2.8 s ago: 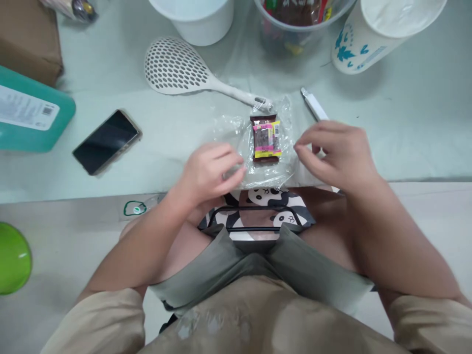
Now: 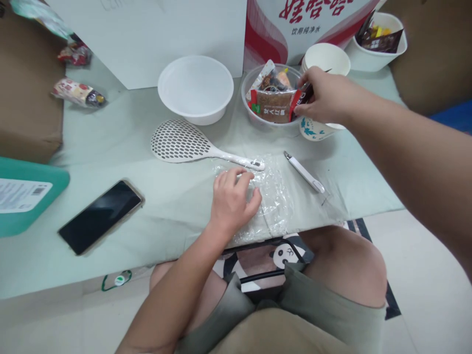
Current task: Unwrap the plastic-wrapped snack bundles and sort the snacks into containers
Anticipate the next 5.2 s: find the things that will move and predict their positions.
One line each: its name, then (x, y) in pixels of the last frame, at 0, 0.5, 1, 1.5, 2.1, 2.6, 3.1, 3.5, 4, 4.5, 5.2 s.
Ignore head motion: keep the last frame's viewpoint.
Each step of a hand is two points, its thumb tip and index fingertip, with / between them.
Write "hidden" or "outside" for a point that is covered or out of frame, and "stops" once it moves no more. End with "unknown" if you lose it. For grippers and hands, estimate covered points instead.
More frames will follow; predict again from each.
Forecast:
clear plastic wrap sheet: (265, 200) (265, 200) (265, 200) (259, 204) (269, 224) (264, 170) (265, 182) (264, 190) (262, 189) (275, 180) (279, 182)
left hand: (253, 187)/(253, 180) (253, 187)/(254, 179) (242, 179)/(241, 170) (227, 179)/(227, 170) (260, 197)/(250, 189) (221, 160)/(245, 169) (224, 170)/(229, 171) (226, 168)/(233, 176) (226, 171)/(231, 172) (233, 190)/(227, 160) (234, 202)/(220, 156)
right hand: (292, 108)/(303, 95) (296, 108)/(313, 98) (289, 159)/(291, 152) (280, 184)/(279, 173) (262, 209)/(262, 199) (290, 159)/(295, 164) (287, 170)/(290, 168) (292, 160)/(283, 172) (280, 179)/(274, 178) (295, 164)/(290, 158) (305, 160)/(301, 155)

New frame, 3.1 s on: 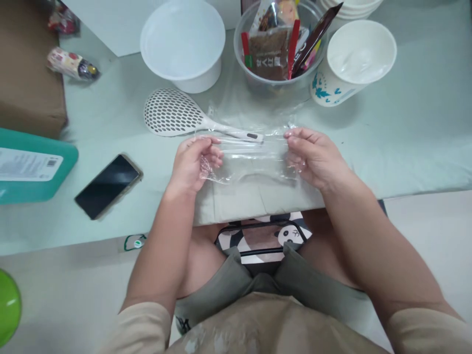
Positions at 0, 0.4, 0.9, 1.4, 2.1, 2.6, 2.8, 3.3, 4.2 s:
clear plastic wrap sheet: (251, 152) (250, 162) (249, 161) (262, 150) (268, 152) (256, 154) (256, 158) (255, 162) (253, 165)
left hand: (212, 141)/(217, 143) (213, 139)/(222, 149) (212, 142)/(220, 144) (219, 163)/(217, 131) (220, 176)/(211, 127) (201, 159)/(207, 131) (192, 141)/(198, 119) (220, 163)/(208, 133) (230, 167)/(232, 162)
right hand: (280, 140)/(287, 138) (290, 128)/(280, 144) (275, 151)/(269, 151) (293, 132)/(289, 126) (306, 128)/(303, 121) (299, 137)/(295, 132) (295, 139)/(291, 138) (288, 141)/(285, 141) (277, 153)/(271, 146)

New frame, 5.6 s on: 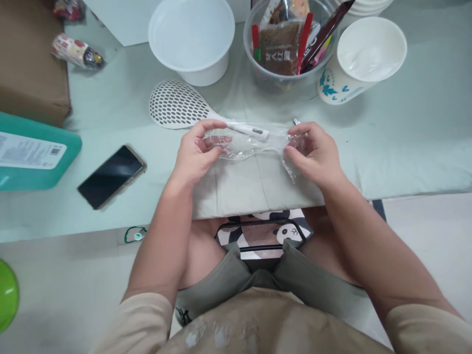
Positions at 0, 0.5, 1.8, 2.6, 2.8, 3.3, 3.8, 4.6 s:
clear plastic wrap sheet: (254, 144) (258, 144) (252, 146) (248, 144) (242, 144) (244, 156) (265, 160) (249, 155)
left hand: (228, 150)/(223, 128) (218, 128)/(214, 116) (228, 144)/(221, 137) (220, 135)/(211, 129) (218, 128)/(203, 117) (221, 133)/(204, 117) (242, 146)/(231, 148) (239, 141)/(231, 147)
right hand: (284, 148)/(285, 135) (290, 134)/(302, 126) (281, 146)/(280, 141) (279, 147)/(283, 147) (272, 164)/(268, 148) (280, 191)/(266, 198) (304, 173)/(283, 178) (275, 170)/(269, 181)

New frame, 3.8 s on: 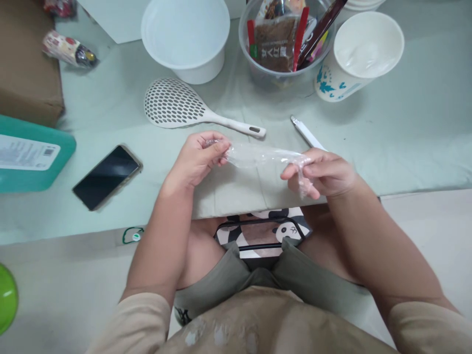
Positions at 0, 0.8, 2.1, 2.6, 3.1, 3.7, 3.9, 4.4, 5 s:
clear plastic wrap sheet: (262, 158) (246, 154) (256, 169) (269, 168) (262, 168) (272, 145) (283, 143) (298, 138) hidden
left hand: (238, 145)/(227, 147) (235, 140)/(227, 146) (254, 148)/(250, 156) (269, 162)/(274, 162) (265, 158)/(265, 160) (275, 148)/(270, 141) (287, 156)/(283, 138) (304, 135)/(294, 135) (294, 116)/(283, 120)
right hand: (301, 171)/(280, 177) (272, 169)/(266, 180) (258, 176)/(260, 188) (265, 157)/(262, 181) (256, 164)/(264, 177) (264, 158)/(277, 147) (276, 151)/(280, 136) (289, 144)/(289, 135) (392, 53)/(420, 25)

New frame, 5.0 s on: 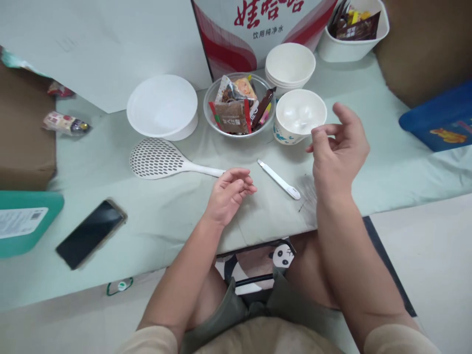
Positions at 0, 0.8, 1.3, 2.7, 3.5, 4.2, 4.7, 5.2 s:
white utility knife: (280, 180) (280, 180) hidden (274, 178) (247, 189) (237, 203) (230, 210) (224, 213)
plastic-wrapped red and cream snack bundle: (66, 124) (66, 124) (71, 131) (217, 187) (225, 176) (222, 175) (214, 171) (202, 164)
left hand: (248, 181)/(246, 176) (101, 180)/(111, 177) (76, 201)/(83, 184) (187, 167)/(210, 166) (203, 163)/(207, 153) (200, 166)/(208, 156) (192, 163)/(196, 153) (175, 160)/(175, 149)
right hand: (314, 128)/(327, 111) (167, 202)/(175, 206) (83, 147)/(62, 130) (265, 184)/(262, 173) (243, 200)/(239, 182) (230, 205)/(223, 191) (226, 213)/(216, 201) (223, 219)/(213, 210)

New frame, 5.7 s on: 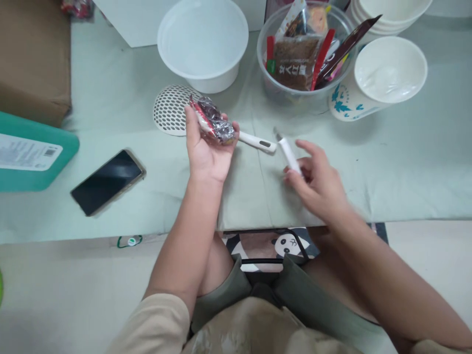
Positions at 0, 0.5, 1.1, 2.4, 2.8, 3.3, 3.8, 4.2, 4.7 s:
white utility knife: (290, 157) (319, 149) (321, 154) stops
plastic-wrapped red and cream snack bundle: (212, 121) (263, 130) (289, 145) (293, 159) (299, 155) (278, 170) (268, 175) (277, 171) (275, 165)
left hand: (185, 101)/(200, 92) (247, 121)/(249, 101) (282, 127)/(276, 126) (289, 168)/(289, 126) (290, 168)/(284, 139) (259, 164)/(254, 173) (247, 159)/(238, 172) (233, 151)/(228, 163) (234, 144)/(224, 156)
right hand: (285, 175)/(282, 156) (310, 158)/(310, 152) (292, 169)/(294, 178) (289, 162)/(293, 144) (302, 148)/(296, 144) (280, 162)/(280, 160) (278, 179)/(274, 170) (289, 181)/(285, 161) (284, 177)/(288, 149)

